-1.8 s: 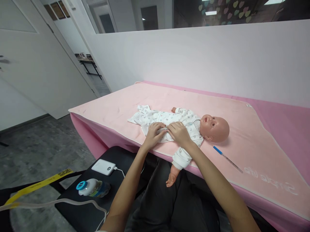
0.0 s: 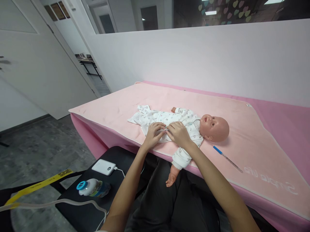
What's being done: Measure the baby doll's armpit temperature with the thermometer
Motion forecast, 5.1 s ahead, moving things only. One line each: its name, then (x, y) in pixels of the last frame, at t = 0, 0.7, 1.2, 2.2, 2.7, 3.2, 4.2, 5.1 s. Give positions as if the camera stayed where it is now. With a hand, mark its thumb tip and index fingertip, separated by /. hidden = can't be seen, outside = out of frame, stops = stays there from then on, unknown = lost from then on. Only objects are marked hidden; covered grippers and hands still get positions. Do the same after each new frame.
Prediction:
left hand: (166, 130)/(166, 132) (165, 130)/(166, 132) (165, 131)/(165, 132) (167, 131)/(166, 132) (167, 133)/(166, 131) (167, 132)/(165, 132) (166, 133)/(164, 133) (192, 110)/(191, 112)
right hand: (166, 131)/(167, 130) (166, 132)/(167, 130) (167, 131)/(167, 130) (170, 130)/(167, 131) (170, 131)/(166, 131) (169, 131)/(166, 131) (170, 131)/(166, 131) (232, 167)/(230, 163)

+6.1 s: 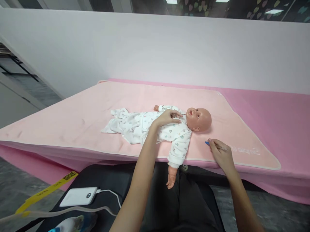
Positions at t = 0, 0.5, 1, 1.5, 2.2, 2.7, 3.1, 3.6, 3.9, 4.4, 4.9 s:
pen-like thermometer with blue cap: (212, 144) (168, 89) (183, 86) (198, 129) (208, 142) stops
left hand: (181, 122)/(183, 118) (182, 122)/(183, 117) (181, 121)/(183, 117) (181, 121)/(183, 115) (178, 121)/(183, 117) (173, 121)/(181, 116) (174, 121)/(180, 115) stops
right hand: (209, 141)/(207, 145) (153, 73)/(151, 90) (183, 73)/(178, 81) (191, 124)/(187, 128) (212, 138)/(206, 135) (174, 123)/(167, 117) (176, 122)/(170, 117) stops

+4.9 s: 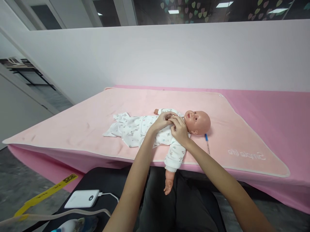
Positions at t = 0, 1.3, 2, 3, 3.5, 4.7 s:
left hand: (173, 123)/(178, 116) (174, 122)/(177, 116) (174, 122)/(177, 116) (162, 130)/(164, 127) stops
right hand: (175, 126)/(167, 121) (175, 124)/(168, 120) (176, 124)/(168, 120) (178, 125)/(169, 124) (172, 127)/(168, 125) (168, 126)/(167, 127)

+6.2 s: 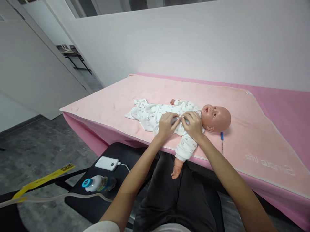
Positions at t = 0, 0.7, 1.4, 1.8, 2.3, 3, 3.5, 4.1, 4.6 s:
left hand: (180, 119)/(178, 118) (179, 118)/(178, 116) (176, 118)/(177, 116) (178, 118)/(177, 116) (177, 118)/(176, 116) (165, 122)/(166, 122) (165, 121)/(166, 121) (168, 122)/(167, 121) (168, 121)/(168, 121)

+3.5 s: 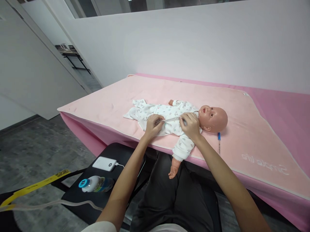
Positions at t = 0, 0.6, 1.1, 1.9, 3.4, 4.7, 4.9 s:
pen-like thermometer with blue cap: (219, 143) (219, 143) (219, 143) (219, 143) (219, 143) (221, 146) (222, 151)
left hand: (163, 122)/(163, 122) (166, 122)/(165, 121) (166, 121)/(166, 122) (165, 122)/(167, 117) (163, 122)/(164, 122) (179, 106)/(177, 110) (174, 100)/(175, 102)
right hand: (181, 118)/(179, 119) (181, 118)/(179, 120) (181, 118)/(179, 120) (181, 118)/(180, 120) (181, 118)/(180, 120) (223, 152)/(222, 153) (228, 160)/(226, 160)

